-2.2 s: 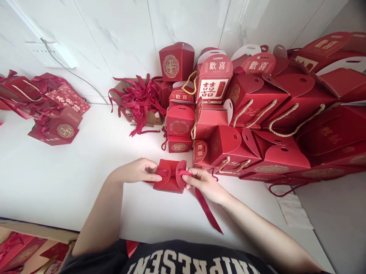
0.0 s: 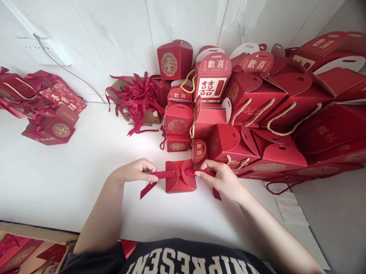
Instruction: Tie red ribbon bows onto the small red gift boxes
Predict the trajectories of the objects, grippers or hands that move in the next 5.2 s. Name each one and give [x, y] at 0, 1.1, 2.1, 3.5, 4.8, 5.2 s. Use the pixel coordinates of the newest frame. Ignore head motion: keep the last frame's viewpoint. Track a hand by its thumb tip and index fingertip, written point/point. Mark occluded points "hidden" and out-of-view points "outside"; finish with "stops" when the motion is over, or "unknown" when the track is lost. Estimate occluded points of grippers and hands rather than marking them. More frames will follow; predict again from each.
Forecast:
small red gift box with petal flaps: [180, 177] [181, 180] [183, 178] [185, 180] stops
red satin ribbon: [180, 174] [195, 144] [201, 150] [200, 149] [180, 153] [185, 166]
left hand: [158, 181]/[149, 184] [195, 146]/[189, 133] [199, 152]/[190, 141] [186, 181]/[188, 178] [188, 182]/[190, 178] [189, 182]/[184, 183]
right hand: [196, 172]/[205, 177] [211, 136]/[205, 145] [210, 140]/[211, 160] [214, 129]/[215, 154] [186, 124]/[180, 134] [196, 177]/[189, 174]

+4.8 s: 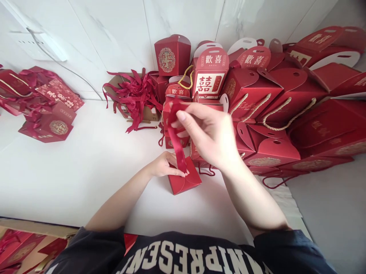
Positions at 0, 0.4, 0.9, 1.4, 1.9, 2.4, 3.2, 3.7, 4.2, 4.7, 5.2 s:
red satin ribbon: [177, 148] [183, 162] [181, 163] [186, 162] [199, 165] [173, 192] [212, 157] [190, 170] [191, 171] [187, 172] [186, 173]
left hand: [186, 178]/[188, 174] [187, 177]/[182, 178] [185, 177]/[184, 177] [186, 177]/[184, 177] [186, 175]/[186, 174] [187, 169]/[187, 175] [186, 176]/[186, 176] [189, 175]/[185, 176] [190, 171]/[187, 177] [188, 177]/[181, 178] [189, 177]/[183, 180]
right hand: [183, 118]/[177, 128] [194, 172]/[187, 170] [188, 175]/[181, 170] [189, 167]/[191, 159] [205, 170]/[226, 154] [161, 234]/[150, 240] [250, 147]/[256, 124] [198, 174]/[197, 179] [180, 193]/[172, 190] [151, 201]/[152, 202] [187, 173]/[193, 172]

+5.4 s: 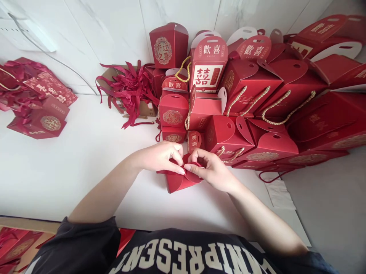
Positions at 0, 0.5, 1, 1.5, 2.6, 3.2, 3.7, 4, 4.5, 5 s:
small red gift box with petal flaps: [182, 175] [177, 173] [178, 173] [176, 171] [185, 180] [188, 181] [189, 179] stops
red satin ribbon: [185, 168] [179, 170] [183, 173] [183, 176] [186, 179] [188, 179] [190, 176] [191, 176] [191, 174] [191, 173]
left hand: [185, 173]/[180, 175] [176, 169]/[181, 171] [180, 174]/[176, 175] [173, 165]/[175, 168] [180, 178]/[186, 179] [183, 180]/[187, 179] [183, 178]/[187, 177] [184, 179]/[188, 178] [184, 176]/[187, 175] [185, 176]/[188, 176]
right hand: [185, 166]/[197, 167] [190, 177]/[187, 184] [190, 176]/[185, 178] [181, 162]/[175, 163] [195, 175]/[187, 175] [198, 175]/[192, 169] [199, 172]/[194, 165] [196, 174]/[192, 170] [195, 173]/[194, 167] [193, 174]/[189, 165]

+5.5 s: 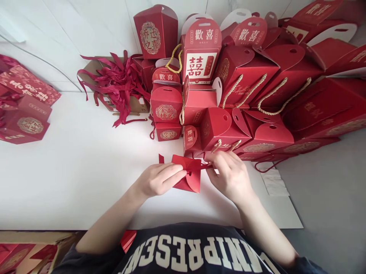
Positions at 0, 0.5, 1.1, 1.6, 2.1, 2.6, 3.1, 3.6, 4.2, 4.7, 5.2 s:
small red gift box with petal flaps: [186, 174] [190, 177] [189, 177] [189, 177] [188, 177] [189, 183] [191, 182] [190, 182] [187, 178] [185, 178] [188, 179]
red satin ribbon: [192, 170] [197, 170] [190, 172] [189, 173] [186, 174] [186, 179] [190, 180] [189, 180] stops
left hand: [179, 173]/[184, 173] [181, 175]/[187, 175] [174, 173]/[187, 169] [179, 181]/[181, 174] [174, 165]/[170, 174] [179, 173]/[180, 194] [183, 181]/[173, 190] [175, 177]/[165, 183] [178, 175]/[165, 181] [178, 172]/[166, 178] [178, 176]/[166, 184]
right hand: [213, 164]/[206, 163] [231, 193]/[219, 182] [202, 169]/[204, 176] [206, 174]/[204, 178] [199, 172]/[204, 179] [199, 172]/[203, 179] [200, 173]/[205, 181] [208, 174]/[215, 185] [207, 175]/[209, 185] [207, 180]/[206, 186] [207, 178]/[213, 190]

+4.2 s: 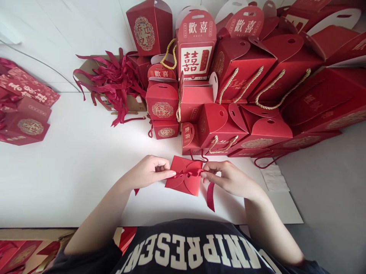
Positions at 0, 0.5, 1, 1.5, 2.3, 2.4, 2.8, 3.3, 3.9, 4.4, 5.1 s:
red satin ribbon: [186, 174] [186, 174] [185, 174] [183, 173] [184, 168] [183, 170] [182, 168] [185, 170] [187, 168] [178, 172] [180, 169]
left hand: [175, 173]/[163, 179] [175, 170]/[163, 176] [174, 174]/[163, 181] [163, 178]/[159, 183] [164, 174]/[159, 175] [165, 174]/[159, 175] [158, 173]/[154, 177] [166, 184]/[165, 186] [186, 172]/[187, 169] [186, 170]/[183, 173] [184, 165]/[178, 166]
right hand: [203, 172]/[206, 182] [204, 177]/[204, 183] [203, 175]/[210, 186] [205, 170]/[205, 178] [200, 166]/[204, 172] [198, 167]/[203, 173] [202, 165]/[206, 173] [199, 165]/[203, 173] [203, 173]/[198, 173] [188, 171]/[180, 167] [187, 168]/[186, 166]

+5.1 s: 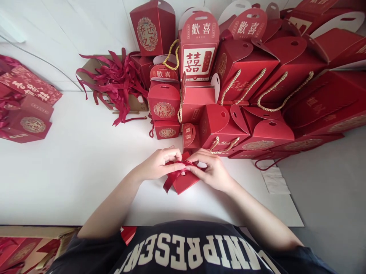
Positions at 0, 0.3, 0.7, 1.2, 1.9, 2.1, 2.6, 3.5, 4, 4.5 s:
left hand: [185, 166]/[178, 166] [184, 163]/[177, 168] [179, 173]/[180, 169] [178, 167]/[181, 171] [178, 171]/[171, 171] [176, 167]/[174, 170] [166, 173]/[165, 177] [162, 173]/[171, 176] [152, 175]/[169, 174] [159, 172]/[170, 174]
right hand: [187, 169]/[187, 167] [188, 171]/[185, 174] [189, 173]/[185, 172] [190, 168]/[188, 170] [188, 170]/[186, 169] [189, 169]/[188, 170] [198, 165]/[201, 170] [197, 171]/[197, 163] [198, 170]/[198, 169] [198, 170]/[198, 168]

